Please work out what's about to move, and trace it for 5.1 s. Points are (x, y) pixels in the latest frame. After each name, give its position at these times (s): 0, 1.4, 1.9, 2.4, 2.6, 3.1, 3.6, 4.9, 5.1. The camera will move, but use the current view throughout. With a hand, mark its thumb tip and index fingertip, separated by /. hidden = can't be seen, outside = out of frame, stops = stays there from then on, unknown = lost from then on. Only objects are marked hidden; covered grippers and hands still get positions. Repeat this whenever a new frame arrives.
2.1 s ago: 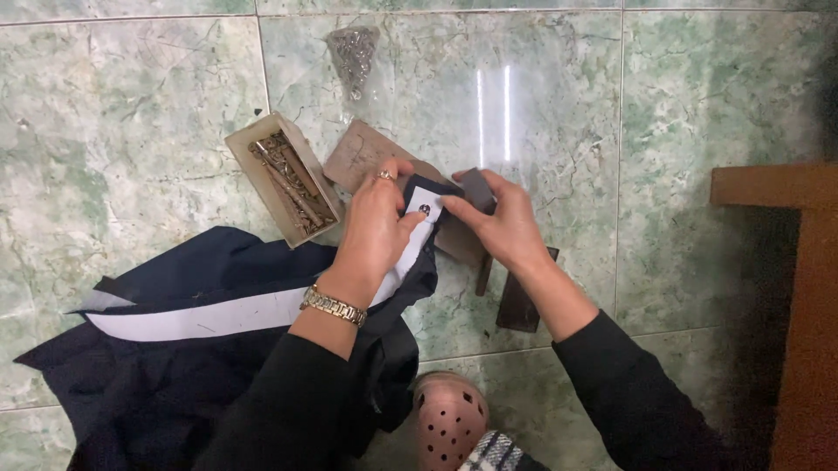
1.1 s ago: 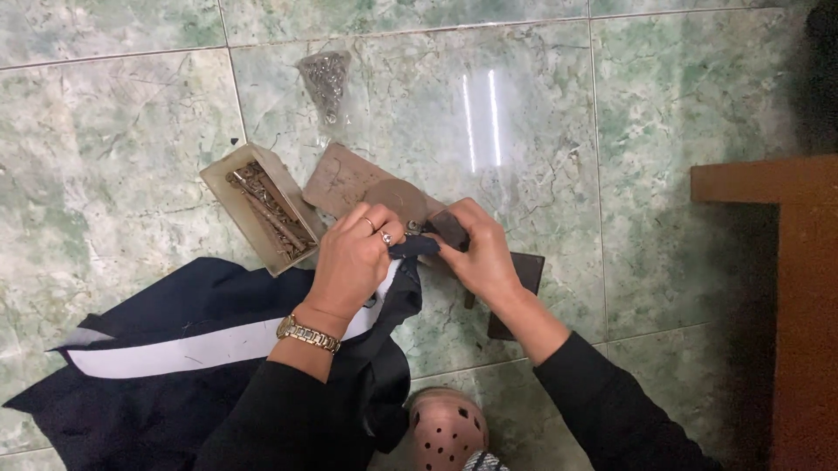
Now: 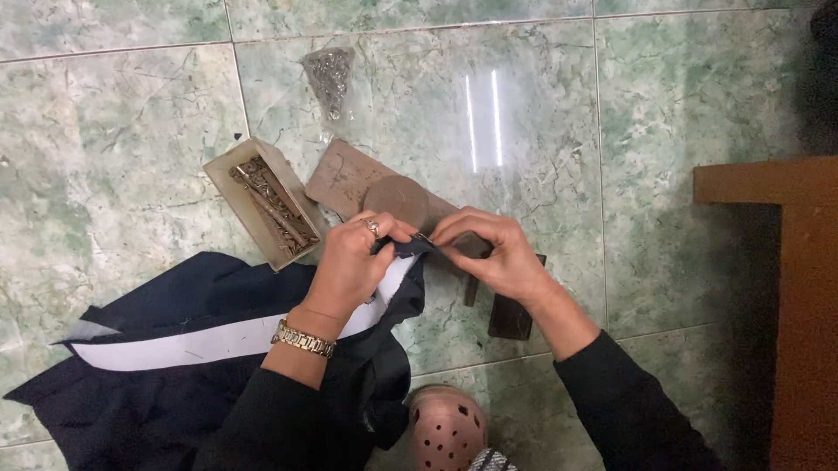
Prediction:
dark metal hammer head: (469, 243) (456, 210) (452, 206) (448, 204) (450, 202) (452, 203) (482, 194) (430, 223) (429, 218)
left hand: (394, 249)/(407, 244) (413, 231)/(411, 220) (412, 227)/(405, 220) (411, 228)/(395, 214) (415, 227)/(419, 213) (416, 229)/(419, 216) (416, 229)/(418, 213) (406, 209)/(410, 202) (404, 209)/(408, 203)
right hand: (443, 250)/(437, 243) (432, 223)/(437, 223) (426, 215)/(436, 222) (425, 212)/(437, 223) (426, 214)/(438, 221) (421, 217)/(441, 220) (466, 188)/(463, 194) (421, 234)/(414, 210) (422, 229)/(417, 204)

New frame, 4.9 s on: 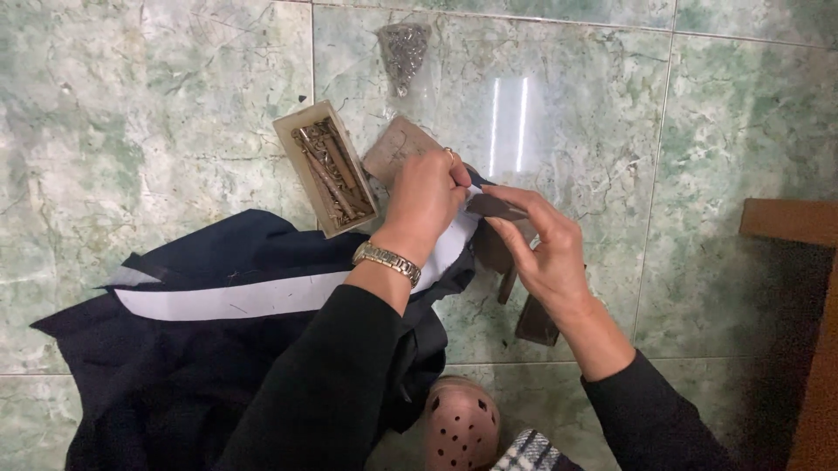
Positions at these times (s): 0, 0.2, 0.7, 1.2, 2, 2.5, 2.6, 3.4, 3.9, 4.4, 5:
dark metal hammer head: (501, 208) (502, 203) (502, 201) (502, 204) (500, 207) (496, 211) (496, 202) (512, 208) (495, 223) (500, 222) (565, 183)
left hand: (459, 194)/(466, 188) (458, 194)/(464, 188) (457, 195)/(463, 189) (458, 193)/(466, 190) (460, 196)/(467, 188) (462, 195)/(469, 188) (459, 192)/(466, 186) (455, 190)/(463, 187) (460, 192)/(468, 189) (458, 192)/(467, 190) (465, 215)/(466, 191)
right hand: (489, 218)/(487, 193) (492, 213)/(493, 187) (494, 210)/(499, 182) (493, 213)/(495, 187) (491, 218)/(499, 186) (476, 219)/(480, 192) (479, 213)/(484, 185) (497, 217)/(503, 190) (472, 232)/(474, 204) (481, 229)/(484, 204) (548, 180)/(555, 166)

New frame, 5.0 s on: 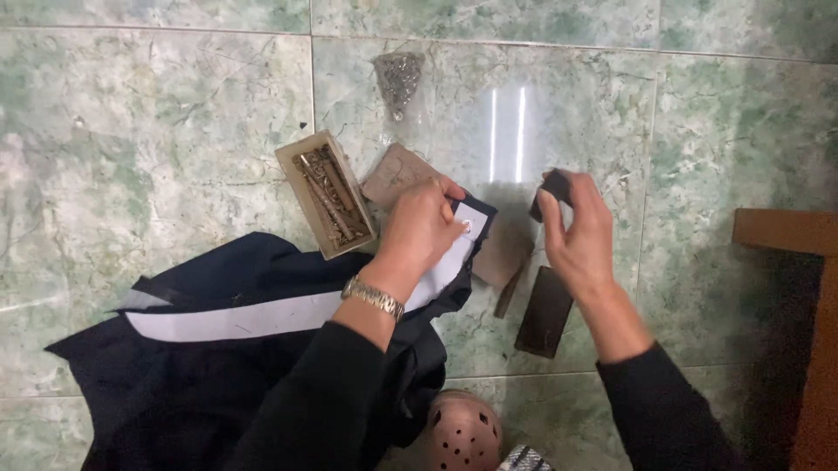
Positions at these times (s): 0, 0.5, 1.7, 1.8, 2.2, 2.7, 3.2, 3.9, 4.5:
navy trousers with white waistband lining: (267, 336) (268, 338) (267, 330) (268, 331) (273, 347) (269, 375) (269, 386) (271, 389) (268, 396)
dark metal hammer head: (551, 195) (527, 221) (533, 200) (530, 201) (542, 223) stops
left hand: (458, 228)/(458, 205) (455, 235)/(461, 208) (466, 242)/(444, 195) (467, 243)/(450, 215) (465, 267)/(455, 253) (466, 297)/(454, 284) (467, 304)/(460, 297) (463, 303)/(458, 300) (467, 303)/(458, 308)
right hand: (535, 193)/(542, 179) (513, 221)/(518, 199) (528, 212)/(537, 189) (527, 210)/(531, 187) (509, 263)/(485, 262) (496, 312)/(488, 311) (498, 317)/(487, 316) (495, 317)/(487, 322) (494, 331)/(488, 340)

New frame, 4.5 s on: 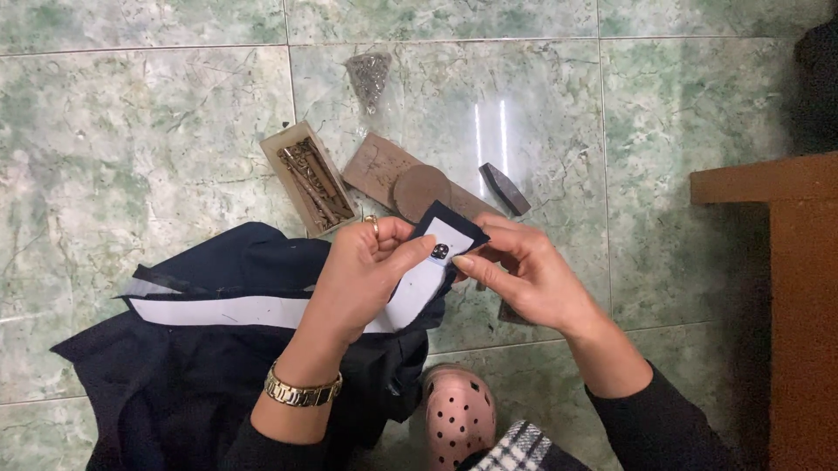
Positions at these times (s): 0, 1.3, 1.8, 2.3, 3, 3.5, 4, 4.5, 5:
navy trousers with white waistband lining: (257, 332) (250, 332) (241, 334) stops
small metal clasp: hidden (464, 289) hidden hidden hidden (473, 265) (476, 265) stops
left hand: (434, 243)/(427, 253) (416, 279)/(427, 304) (362, 266)/(376, 292) (378, 274)/(392, 301) (413, 285)/(395, 238) (418, 290)/(417, 274) (423, 293)/(411, 302) (427, 284)/(410, 306) (436, 287)/(412, 320)
right hand: (458, 263)/(455, 274) (475, 308)/(486, 302) (501, 232)/(490, 198) (421, 280)/(423, 269) (445, 244)/(437, 234) (430, 266)/(443, 279) (435, 270)/(454, 282) (439, 272)/(456, 281) (444, 275)/(457, 280)

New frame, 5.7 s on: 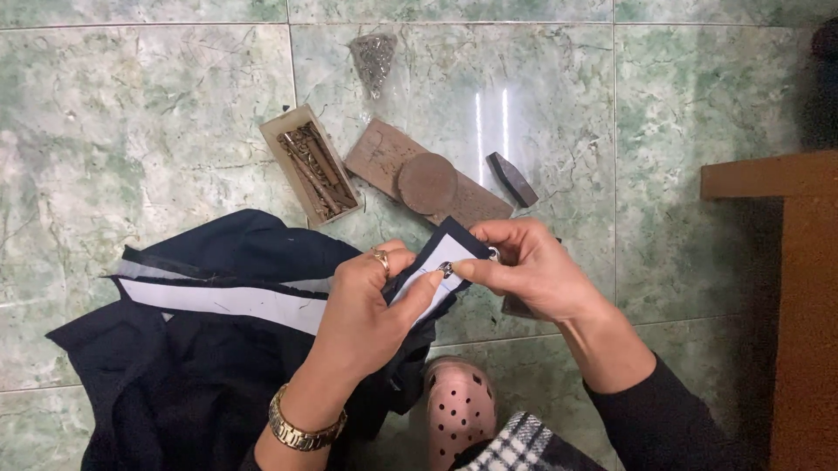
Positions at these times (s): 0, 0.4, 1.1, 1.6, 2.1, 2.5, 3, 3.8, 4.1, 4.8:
left hand: (442, 276)/(409, 304) (445, 279)/(407, 307) (440, 285)/(434, 282) (442, 284)/(434, 281) (444, 275)/(420, 300) (434, 283)/(446, 272) (423, 303)/(450, 276) (437, 306)/(439, 291) (442, 312)/(434, 296) (444, 300)/(440, 290)
right hand: (459, 271)/(469, 270) (457, 274)/(467, 271) (464, 274)/(459, 263) (464, 273)/(459, 262) (458, 277)/(473, 273) (461, 289)/(464, 278) (467, 294)/(470, 287) (468, 293)/(477, 286) (469, 298)/(474, 291) (474, 286)/(470, 273)

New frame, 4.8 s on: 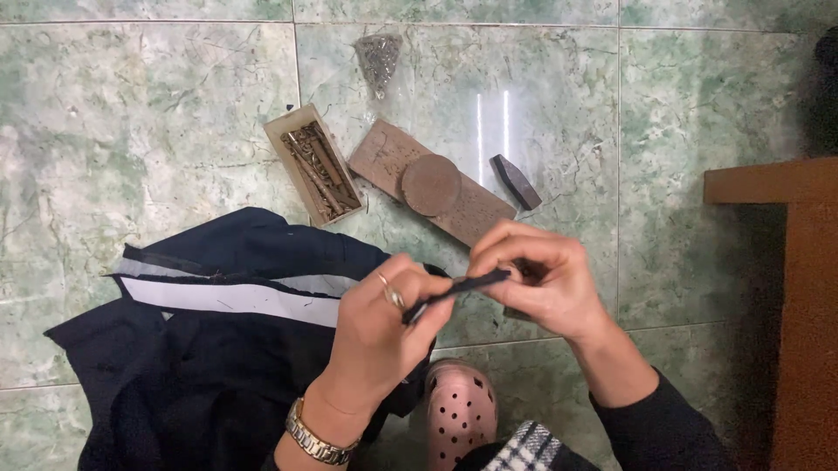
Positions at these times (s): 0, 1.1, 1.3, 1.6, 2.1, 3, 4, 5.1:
navy trousers with white waistband lining: (247, 323) (253, 324) (253, 323) (253, 323) (252, 322) (238, 314) (218, 324) (227, 316)
clear plastic bag of metal fasteners: (377, 63) (377, 63) (377, 63) (377, 63) (377, 63) (377, 63) (377, 63) (381, 236)
small metal clasp: hidden hidden hidden hidden (509, 246) (471, 210) hidden hidden
left hand: (450, 301)/(446, 291) (451, 272)/(438, 293) (447, 273)/(439, 288) (449, 274)/(438, 291) (466, 284)/(434, 301) (386, 271)/(397, 260) (344, 256)/(350, 255) (339, 236)/(352, 205)
right hand: (479, 287)/(476, 274) (467, 260)/(474, 258) (465, 262)/(475, 259) (465, 259)/(476, 258) (469, 248)/(477, 254) (476, 199)/(465, 175) (477, 108)/(475, 96) (407, 222)/(394, 229)

